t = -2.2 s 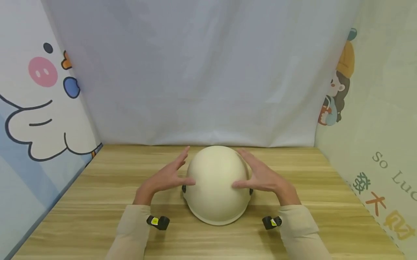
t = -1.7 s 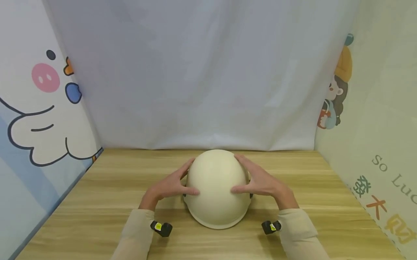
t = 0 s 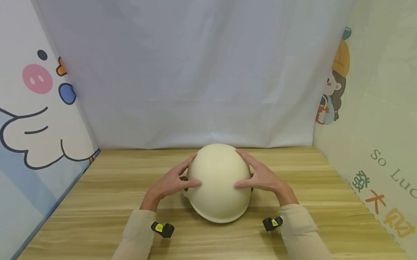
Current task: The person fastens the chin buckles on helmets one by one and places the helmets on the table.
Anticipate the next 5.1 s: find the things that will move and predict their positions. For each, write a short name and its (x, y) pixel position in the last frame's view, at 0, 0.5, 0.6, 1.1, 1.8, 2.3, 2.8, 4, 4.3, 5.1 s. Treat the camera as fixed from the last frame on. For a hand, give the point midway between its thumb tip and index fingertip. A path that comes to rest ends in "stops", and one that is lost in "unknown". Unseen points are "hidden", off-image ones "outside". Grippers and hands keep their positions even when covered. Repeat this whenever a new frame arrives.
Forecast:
cream helmet with chin straps: (218, 183) (219, 183) (219, 183) (217, 181) (217, 178) (218, 175) (219, 174) (220, 171) stops
right hand: (231, 164) (232, 164) (231, 164) (231, 162) (223, 163) (227, 159) (228, 158) (231, 155) (231, 154) (234, 152)

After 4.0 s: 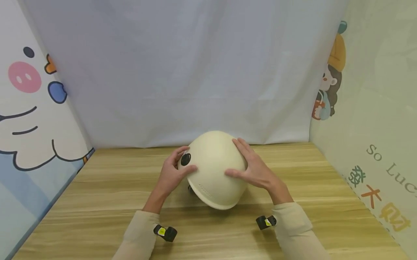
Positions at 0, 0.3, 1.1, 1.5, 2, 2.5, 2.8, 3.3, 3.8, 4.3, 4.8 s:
cream helmet with chin straps: (215, 169) (215, 168) (216, 166) (216, 166) (215, 166) (215, 165) (216, 165) (219, 164) (221, 162) stops
left hand: (192, 155) (191, 155) (192, 155) (192, 155) (194, 154) (196, 154) (196, 153) (197, 156) (194, 158) (211, 179) (219, 174)
right hand: (226, 153) (226, 152) (229, 150) (228, 151) (220, 152) (215, 156) (216, 155) (219, 153) (223, 150) (226, 148) (227, 148)

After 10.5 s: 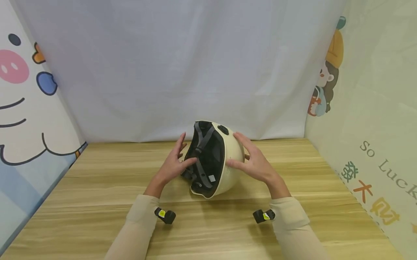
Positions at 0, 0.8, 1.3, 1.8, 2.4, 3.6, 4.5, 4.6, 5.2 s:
left hand: (189, 144) (187, 154) (182, 151) (184, 148) (183, 146) (184, 142) (203, 151) (206, 155) (207, 159)

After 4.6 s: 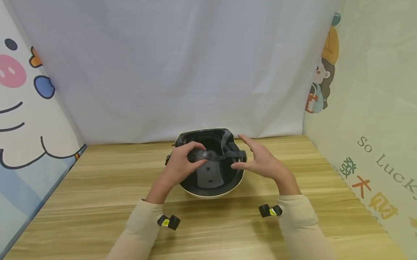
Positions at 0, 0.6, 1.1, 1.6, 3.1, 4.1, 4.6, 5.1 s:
left hand: (204, 154) (206, 158) (176, 141) (174, 152) (170, 139) (174, 141) stops
right hand: (231, 149) (227, 155) (228, 156) (228, 156) (221, 158) (205, 177) (208, 173) (204, 171)

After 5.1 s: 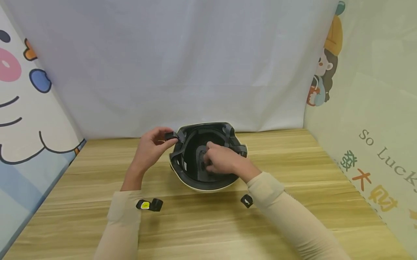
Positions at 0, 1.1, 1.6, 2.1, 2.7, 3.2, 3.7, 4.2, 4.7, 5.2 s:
left hand: (174, 137) (180, 142) (180, 142) (180, 143) (180, 143) (181, 142) (178, 136) (181, 136) (182, 137) (184, 139)
right hand: (205, 165) (207, 150) (202, 149) (203, 144) (202, 146) (203, 144) (203, 146) (204, 145) (204, 143) (206, 141)

